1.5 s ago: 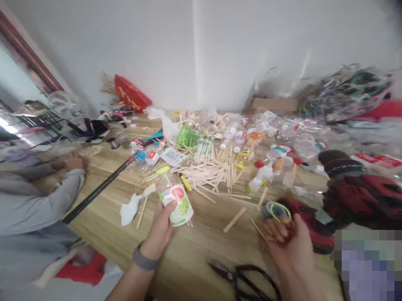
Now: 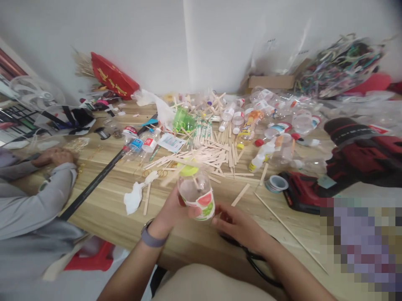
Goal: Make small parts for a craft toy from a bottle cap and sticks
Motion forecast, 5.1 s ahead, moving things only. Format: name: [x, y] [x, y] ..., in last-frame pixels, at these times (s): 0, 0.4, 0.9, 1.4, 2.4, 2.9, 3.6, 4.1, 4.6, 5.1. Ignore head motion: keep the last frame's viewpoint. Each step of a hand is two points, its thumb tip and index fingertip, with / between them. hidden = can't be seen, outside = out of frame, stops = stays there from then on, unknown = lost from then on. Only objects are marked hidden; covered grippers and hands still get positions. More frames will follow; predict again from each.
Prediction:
bottle toy with green fruit label and yellow cap: [197, 194] [177, 184] [179, 183] [194, 188] [188, 185] [194, 188] [188, 179] [204, 164] [218, 171] [216, 181]
yellow plastic pull ring: [243, 198] [253, 204] [291, 194] [229, 194] [255, 191] [221, 192] [236, 175] [234, 168] [233, 162] [228, 170]
left hand: [203, 212]/[199, 184] [182, 196]/[177, 170] [187, 196]/[178, 176] [202, 208]/[189, 174] [197, 201]/[182, 173] [201, 204]/[189, 176] [192, 181]/[185, 169] [209, 163]/[198, 152] [164, 150]/[170, 146] [186, 158]/[190, 152]
right hand: [209, 222]/[207, 218] [259, 203]/[252, 208] [299, 188]/[294, 196] [238, 191]/[234, 202] [264, 183]/[260, 195] [230, 195]/[226, 206] [242, 174]/[244, 188] [211, 186]/[215, 164] [222, 186]/[230, 164] [223, 195]/[225, 172]

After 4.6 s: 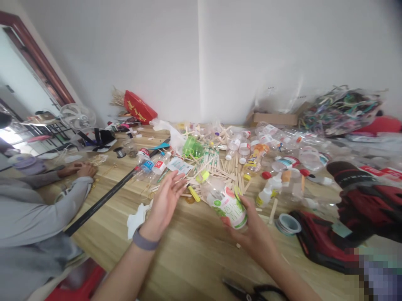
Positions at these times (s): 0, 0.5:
bottle toy with green fruit label and yellow cap: [223, 201] [221, 212]
yellow plastic pull ring: [238, 194] [233, 202]
left hand: [174, 175]/[179, 172] [193, 186]/[197, 180]
right hand: [227, 218]/[235, 196] [228, 229]/[230, 204]

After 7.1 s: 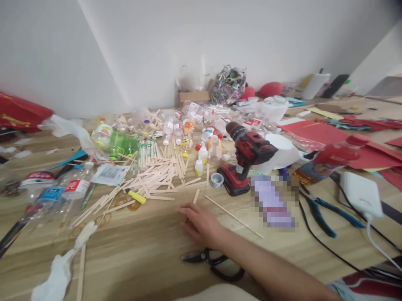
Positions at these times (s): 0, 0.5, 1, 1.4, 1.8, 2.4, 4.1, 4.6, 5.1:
flat wooden popsicle stick: [196, 196] [196, 196] [196, 196] [196, 196] [194, 201] [179, 202] [170, 201] stops
long thin bamboo skewer: hidden hidden hidden hidden hidden hidden [124, 205] [123, 206] [158, 198]
right hand: [184, 223]/[174, 212] [184, 225]/[175, 214] [231, 255]/[208, 241] [218, 237]/[201, 233] [204, 246]/[195, 244] [210, 242]/[196, 241] [205, 226]/[204, 227] unknown

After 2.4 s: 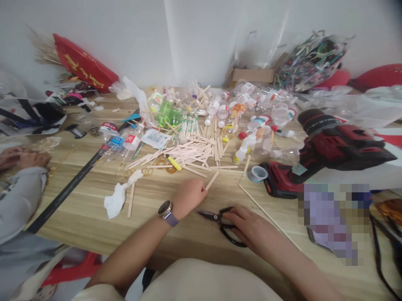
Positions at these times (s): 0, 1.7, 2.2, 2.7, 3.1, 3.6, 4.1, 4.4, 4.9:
flat wooden popsicle stick: [212, 181] [208, 176] [208, 176] [208, 176] [208, 176] [208, 176] [208, 176] [208, 176] [203, 176]
long thin bamboo skewer: hidden [164, 166] [165, 166] [199, 169] [240, 184] [300, 167] [295, 138] [240, 152] [238, 179]
left hand: [205, 190]/[203, 193] [153, 159]/[151, 162] [152, 168]/[151, 171] [177, 182]/[177, 182] [206, 217]/[205, 227] [197, 212]/[198, 219] [220, 214]/[223, 213] [204, 187]/[205, 190] [195, 182]/[195, 186]
right hand: [236, 226]/[222, 219] [241, 210]/[237, 210] unknown

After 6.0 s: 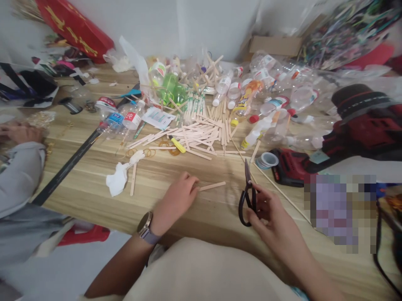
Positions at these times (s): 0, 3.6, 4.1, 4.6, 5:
clear bottle with red and white label: [234, 92] [234, 92] [234, 92] [239, 83] [216, 102]
white bottle cap: [232, 105] [232, 105] [236, 102] [243, 98] [256, 92]
left hand: [198, 188]/[201, 187] [208, 179]/[217, 202] unknown
right hand: [247, 206]/[249, 187] [208, 126]/[212, 130] [221, 107]/[225, 103] [230, 90]/[236, 82] [247, 92]/[245, 86]

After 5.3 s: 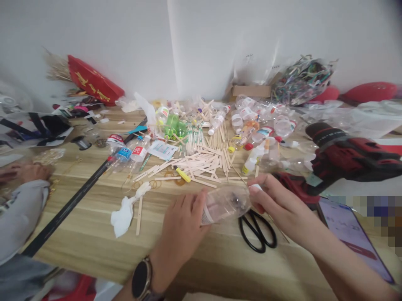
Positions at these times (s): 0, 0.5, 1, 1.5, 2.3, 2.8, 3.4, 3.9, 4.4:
black scissors: [254, 227] [254, 227] [254, 227] [254, 227] [254, 227] [249, 225] [260, 238] [251, 241] [259, 236]
flat wooden popsicle stick: [221, 216] [221, 216] [221, 216] [221, 216] [221, 216] [223, 216] [228, 198] stops
clear bottle with red and white label: [223, 206] [220, 236] [211, 259] [192, 227] [184, 181] stops
white bottle cap: [256, 193] [248, 213] [256, 221] [251, 188] [212, 208] stops
left hand: [205, 216]/[206, 190] [215, 265]/[218, 223] outside/[224, 266] [188, 277]/[200, 224] [190, 203]/[173, 181] [208, 229]/[214, 230] [257, 240]/[258, 240] [258, 245]/[258, 258] [214, 214]/[215, 213]
right hand: [251, 186]/[254, 195] [244, 198]/[251, 213] [257, 215]/[250, 221] [248, 195]/[245, 181] [246, 213]/[245, 210] [251, 217]/[249, 214] [258, 221]/[258, 218] [259, 226]/[250, 217] unknown

